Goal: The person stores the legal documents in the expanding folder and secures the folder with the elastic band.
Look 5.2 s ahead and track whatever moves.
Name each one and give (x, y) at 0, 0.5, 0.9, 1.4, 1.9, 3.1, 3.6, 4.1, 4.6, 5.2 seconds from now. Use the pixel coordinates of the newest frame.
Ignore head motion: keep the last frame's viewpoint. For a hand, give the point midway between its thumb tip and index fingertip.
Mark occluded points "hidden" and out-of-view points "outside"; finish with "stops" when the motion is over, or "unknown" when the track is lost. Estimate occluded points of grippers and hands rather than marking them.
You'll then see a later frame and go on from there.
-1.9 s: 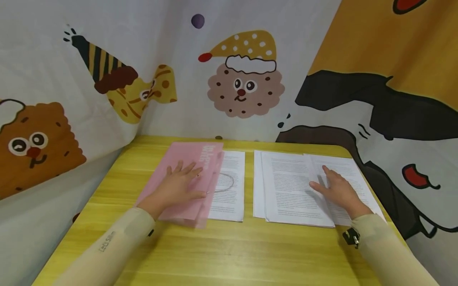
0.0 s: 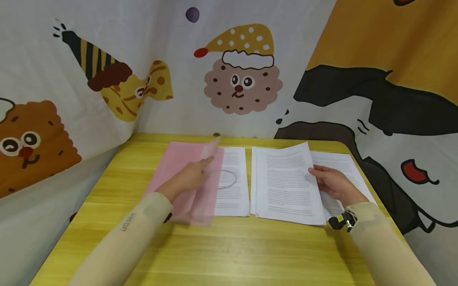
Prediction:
pink expanding folder: (182, 180) (188, 180) stops
stack of printed documents: (288, 184) (288, 187) (288, 190) (295, 179) (290, 168) (290, 186) (286, 187) (284, 193) (295, 177) (265, 180)
left hand: (210, 163) (204, 155) (195, 151) (192, 149) (193, 148) (195, 150) (195, 151) (194, 150) (190, 146) (189, 147)
right hand: (312, 168) (314, 168) (306, 181) (316, 171) (309, 167) (309, 173) (310, 168) (298, 180) (310, 166) (281, 167)

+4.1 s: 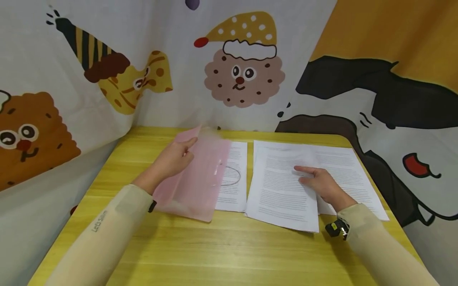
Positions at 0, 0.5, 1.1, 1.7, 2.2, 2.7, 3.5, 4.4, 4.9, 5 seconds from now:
pink expanding folder: (192, 176) (191, 174) (189, 174) (189, 175) (187, 176) (184, 178) (181, 178) (187, 174) (191, 174) (191, 173)
stack of printed documents: (285, 188) (296, 171) (266, 174) (252, 178) (237, 168) (227, 172) (218, 172) (212, 172) (207, 172) (206, 172)
left hand: (195, 144) (191, 141) (190, 141) (193, 143) (200, 147) (201, 145) (202, 147) (205, 147) stops
right hand: (299, 174) (312, 161) (283, 161) (266, 162) (254, 157) (249, 160) (239, 159) (233, 164) (220, 168) (220, 168)

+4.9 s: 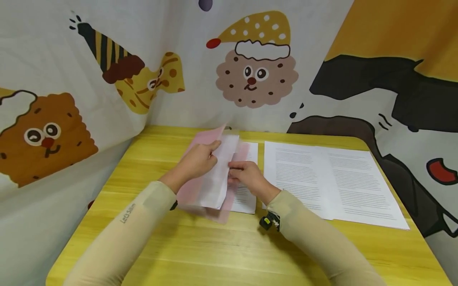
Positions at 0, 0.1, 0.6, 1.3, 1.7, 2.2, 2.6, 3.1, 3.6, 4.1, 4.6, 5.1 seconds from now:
stack of printed documents: (217, 172) (216, 172) (220, 173) (222, 176) (223, 179) (222, 180) (209, 170) (205, 170) (207, 175) (206, 174) (212, 175) (213, 176)
stack of printed documents: (246, 195) (246, 195) (246, 195) (246, 195) (246, 195) (225, 173) (238, 162) (282, 159) (275, 165) (264, 178) (243, 182) (231, 182)
left hand: (218, 148) (218, 147) (218, 148) (223, 155) (226, 161) (225, 160) (208, 143) (202, 144) (206, 148) (206, 147) (211, 148) (213, 149)
right hand: (231, 168) (230, 168) (267, 167) (318, 166) (268, 164) (250, 162) (264, 153) (310, 149) (299, 154) (289, 164) (272, 172) (263, 174)

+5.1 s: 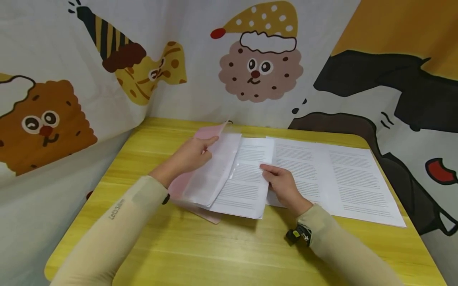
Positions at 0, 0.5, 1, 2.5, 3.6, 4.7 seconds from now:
stack of printed documents: (214, 171) (217, 170) (218, 170) (225, 180) (225, 179) (221, 174)
stack of printed documents: (299, 172) (299, 172) (299, 172) (299, 172) (278, 173) (300, 169)
left hand: (215, 144) (218, 144) (218, 144) (228, 157) (228, 157) (221, 148)
right hand: (264, 169) (247, 167) (248, 170) (331, 162) (301, 158) (320, 155)

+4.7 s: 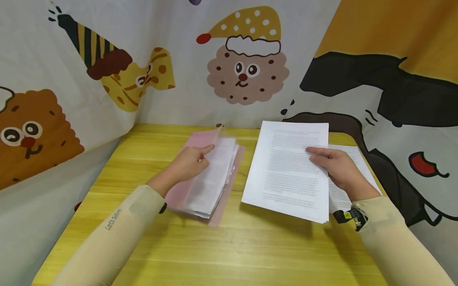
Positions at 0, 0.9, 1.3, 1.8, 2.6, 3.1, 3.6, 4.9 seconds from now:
pink expanding folder: (200, 175) (192, 173) (191, 172) (192, 171) (195, 173) (197, 173) stops
stack of printed documents: (212, 177) (203, 171) (202, 170) (202, 169) (207, 172) (208, 172) (208, 171) (212, 173)
stack of printed documents: (289, 169) (269, 182) (262, 182) (269, 178) (254, 182) (252, 193) (251, 189) (238, 189)
left hand: (211, 152) (199, 144) (199, 143) (196, 140) (205, 145) (205, 145) (205, 143) (210, 146)
right hand: (308, 154) (284, 166) (280, 165) (283, 162) (266, 167) (262, 174) (266, 174) (254, 174)

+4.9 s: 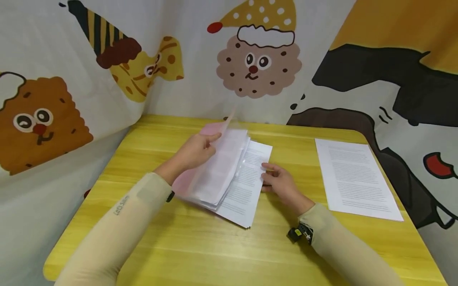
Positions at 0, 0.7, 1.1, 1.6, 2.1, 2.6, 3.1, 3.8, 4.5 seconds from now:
stack of printed documents: (219, 167) (223, 167) (223, 166) (223, 167) (225, 169) (223, 169) (224, 168) (226, 172) (231, 173)
stack of printed documents: (245, 184) (239, 178) (238, 178) hidden hidden hidden hidden hidden hidden
stack of printed documents: (355, 178) (355, 178) (355, 178) (355, 178) (351, 177) (346, 178) (327, 183) (318, 184) (308, 194)
left hand: (218, 140) (222, 139) (222, 139) (222, 139) (223, 142) (221, 142) (221, 142) (228, 148) (233, 151)
right hand: (261, 170) (247, 166) (245, 166) (246, 168) (365, 161) (371, 174) (357, 175) (340, 173) (324, 180)

